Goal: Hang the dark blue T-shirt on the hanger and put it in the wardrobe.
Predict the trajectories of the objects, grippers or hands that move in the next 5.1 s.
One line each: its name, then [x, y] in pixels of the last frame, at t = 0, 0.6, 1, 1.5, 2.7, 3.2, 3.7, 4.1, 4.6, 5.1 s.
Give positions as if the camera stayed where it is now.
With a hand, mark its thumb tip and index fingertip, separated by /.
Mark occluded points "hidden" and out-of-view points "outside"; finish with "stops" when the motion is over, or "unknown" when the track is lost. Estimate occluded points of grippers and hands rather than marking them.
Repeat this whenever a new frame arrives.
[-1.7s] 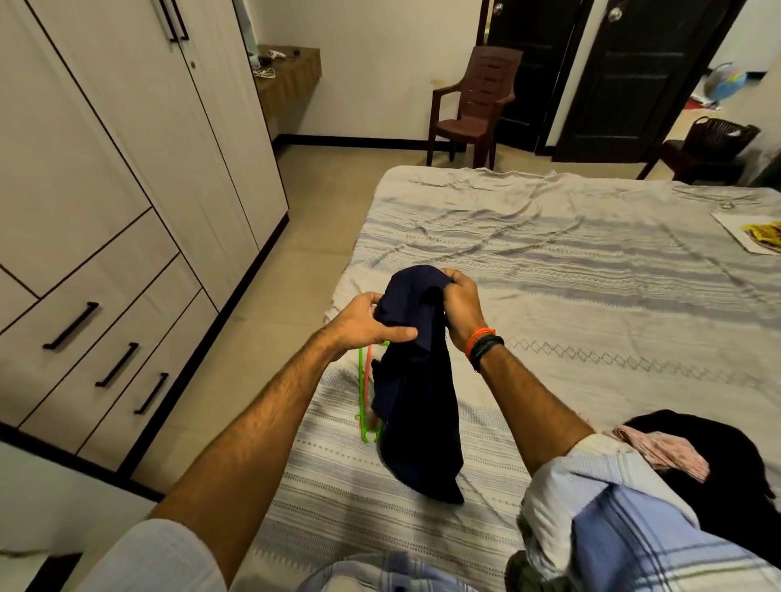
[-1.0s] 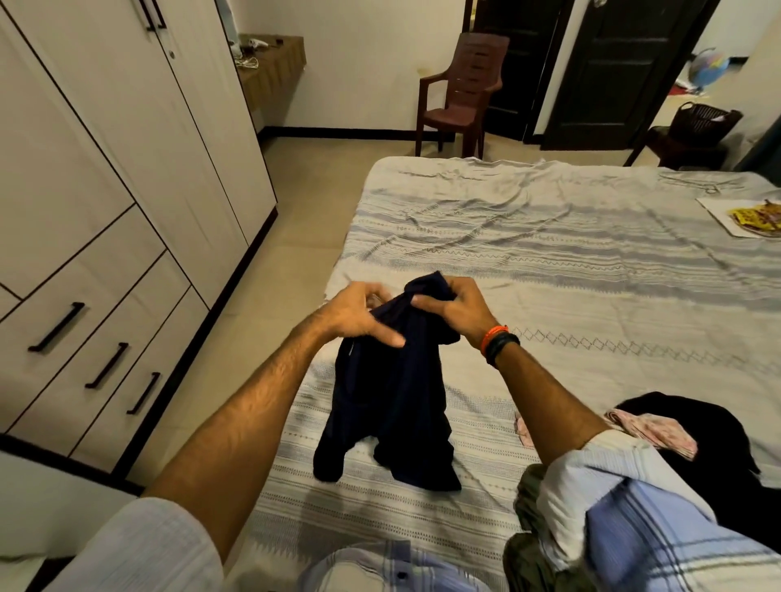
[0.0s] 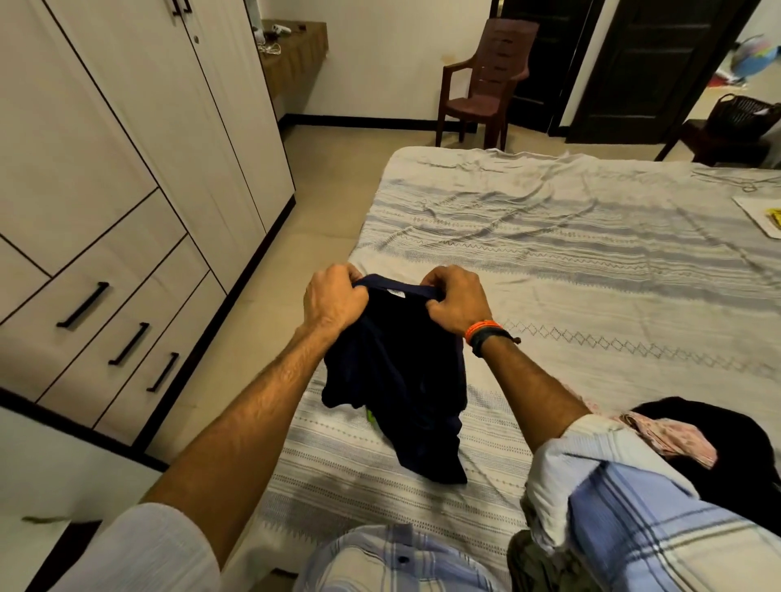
dark blue T-shirt: [403, 366] [362, 377] [336, 375] [284, 364] [340, 434] [350, 409] [354, 408] [352, 407] [345, 413] [349, 449]
green plastic hanger: [371, 417] [371, 417] [371, 417] [371, 417] [371, 417] [371, 417] [376, 313] [370, 292] [363, 294] [453, 421]
left hand: [354, 290]/[362, 291] [269, 317]/[283, 301] [246, 301]/[237, 295] [165, 257]/[162, 271] [316, 374]/[312, 392] [358, 353]/[354, 362] [365, 352]/[362, 360] [361, 351]/[359, 359] [347, 356]/[342, 360] [312, 376]/[313, 405]
right hand: [435, 305]/[423, 291] [424, 296]/[399, 283] [345, 275]/[355, 281] [324, 212]/[314, 202] [381, 361]/[382, 358] [403, 363]/[404, 363] [395, 360]/[402, 366] [391, 326]/[390, 331] [381, 332]/[382, 339] [398, 372]/[396, 377]

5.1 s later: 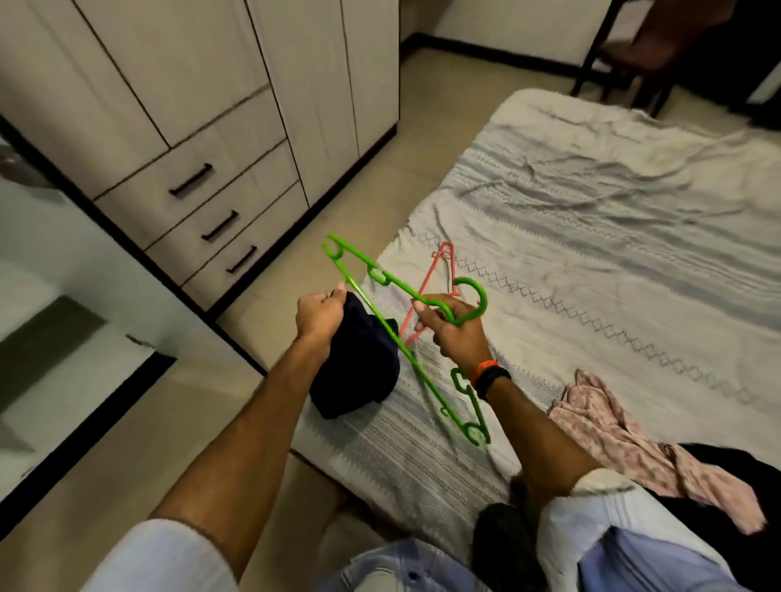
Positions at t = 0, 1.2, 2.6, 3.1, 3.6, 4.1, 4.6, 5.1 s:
dark blue T-shirt: [355, 360] [292, 359] [291, 372] [304, 367] [301, 351] stops
green plastic hanger: [412, 330] [355, 317] [314, 297] [293, 285] [270, 271] [250, 273] [251, 275] [264, 279]
left hand: [342, 285]/[333, 310] [348, 271]/[347, 272] [320, 278]/[300, 279] [293, 265]/[281, 261] [272, 249]/[258, 250] [238, 241]/[226, 254] [252, 255]/[225, 275] [269, 262]/[242, 277]
right hand: [420, 305]/[418, 310] [322, 308]/[333, 316] [339, 292]/[346, 296] [397, 317]/[374, 318] [411, 305]/[393, 305] [407, 309]/[394, 305] [408, 290]/[392, 282] [403, 271]/[388, 260]

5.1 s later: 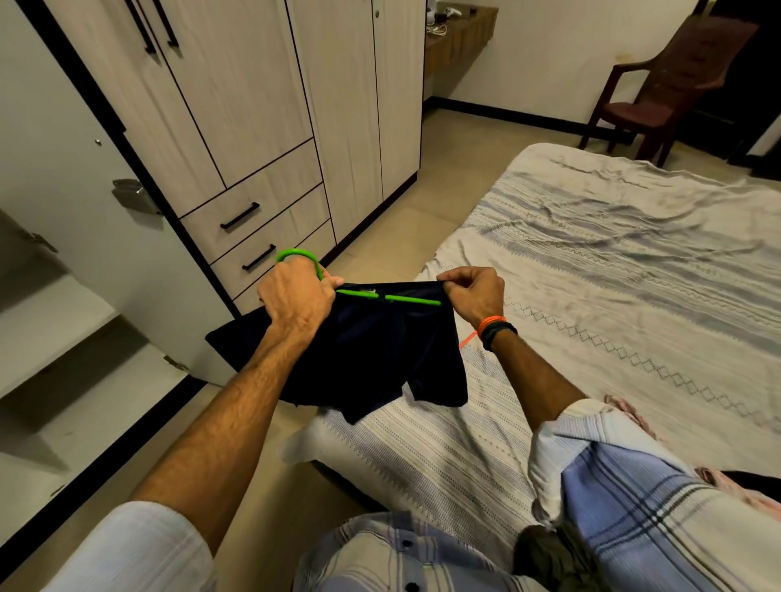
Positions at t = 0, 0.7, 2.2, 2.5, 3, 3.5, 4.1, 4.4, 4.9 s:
green plastic hanger: [330, 293] [323, 288] [348, 291] [344, 292] [348, 287] [352, 285] [350, 291] [344, 288] [333, 278]
left hand: [344, 274]/[321, 286] [333, 273]/[305, 284] [365, 280]/[351, 277] [364, 284]/[344, 283] [373, 280]/[356, 278] [378, 278]/[361, 276] [366, 280]/[351, 277] [357, 275]/[344, 274] [344, 265]/[332, 264]
right hand: [453, 287]/[440, 277] [464, 284]/[448, 274] [434, 292]/[432, 281] [432, 281]/[429, 276] [392, 310]/[387, 276] [396, 309]/[399, 289] [419, 314]/[430, 280] [449, 294]/[437, 286] [490, 300]/[479, 289]

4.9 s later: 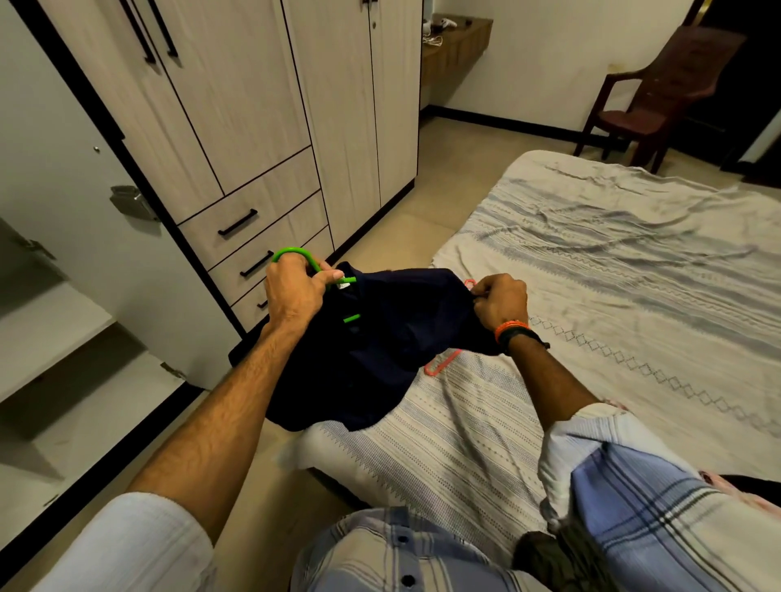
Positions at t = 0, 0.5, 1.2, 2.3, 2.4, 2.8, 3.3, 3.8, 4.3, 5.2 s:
dark blue T-shirt: [366, 344] [370, 353] [383, 329] [385, 333] [389, 331] [405, 308] [406, 302] [390, 311] [399, 318] [385, 293]
green plastic hanger: [330, 283] [360, 287] [405, 263] [409, 254] [415, 244] [428, 211] [437, 202] [443, 212] [432, 216] [398, 129]
left hand: [340, 270]/[329, 270] [372, 275]/[360, 271] [302, 252]/[302, 262] [322, 251]/[305, 268] [324, 254]/[296, 252] [330, 228]/[312, 227] [305, 201]/[303, 199] [283, 224]/[286, 233] [317, 202]/[304, 227] [328, 138]/[321, 141]
right hand: [485, 305]/[475, 294] [385, 292]/[386, 279] [442, 259]/[443, 255] [451, 249]/[455, 244] [456, 246]/[459, 242] [470, 217]/[472, 214] [482, 204]/[485, 201] [488, 221]/[490, 212] [477, 217]/[480, 209] [464, 140]/[466, 139]

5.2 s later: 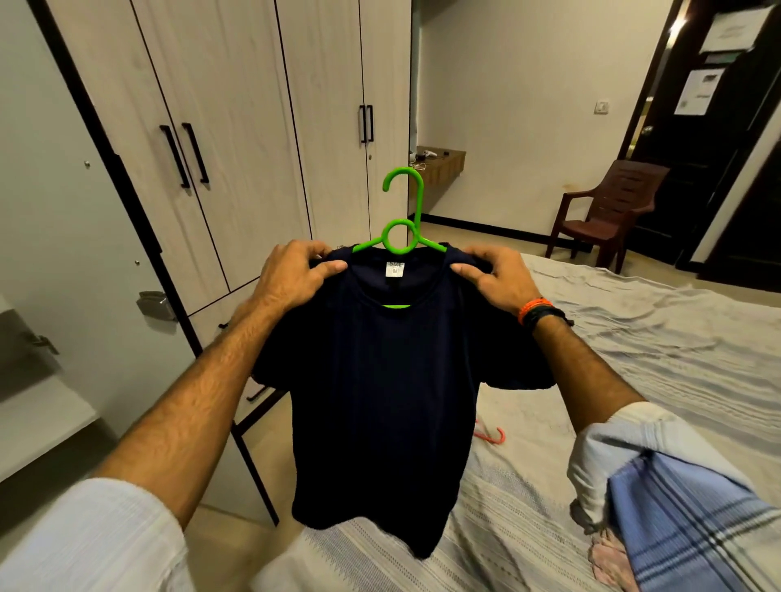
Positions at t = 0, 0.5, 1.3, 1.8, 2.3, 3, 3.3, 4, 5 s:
dark blue T-shirt: [388, 391] [392, 384] [381, 406] [368, 403] [248, 396] outside outside outside outside
green plastic hanger: [399, 254] [403, 246] [394, 264] [380, 255] [151, 219] outside outside outside outside
left hand: [342, 260]/[336, 262] [351, 254]/[344, 258] [352, 260]/[342, 268] [330, 248]/[318, 257] [64, 232]/[63, 253] outside outside outside outside
right hand: [452, 263]/[453, 260] [447, 247]/[454, 256] [438, 269]/[438, 269] [421, 258]/[424, 256] [219, 199]/[221, 193] outside outside outside outside

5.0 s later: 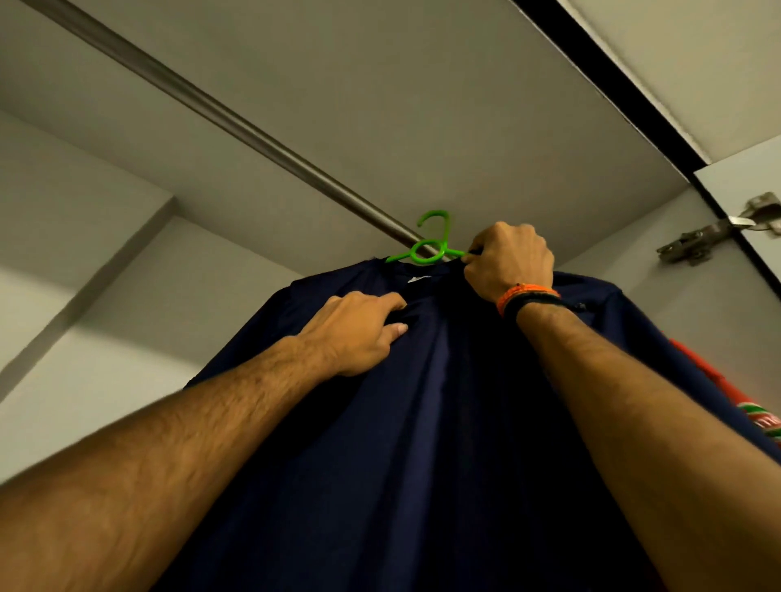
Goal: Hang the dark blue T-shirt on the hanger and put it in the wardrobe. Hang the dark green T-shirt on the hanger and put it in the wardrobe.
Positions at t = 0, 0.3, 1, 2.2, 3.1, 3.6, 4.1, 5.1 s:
dark blue T-shirt: [433, 433] [439, 435] [433, 458] outside hidden hidden hidden hidden
green plastic hanger: [426, 260] [426, 270] [415, 288] [425, 284] hidden hidden hidden hidden
left hand: [406, 321]/[405, 303] [411, 327]/[406, 319] [397, 366]/[400, 340] [403, 409]/[375, 370] unknown
right hand: [475, 258]/[477, 247] [471, 260]/[473, 247] [461, 275]/[464, 264] [489, 357]/[505, 324] unknown

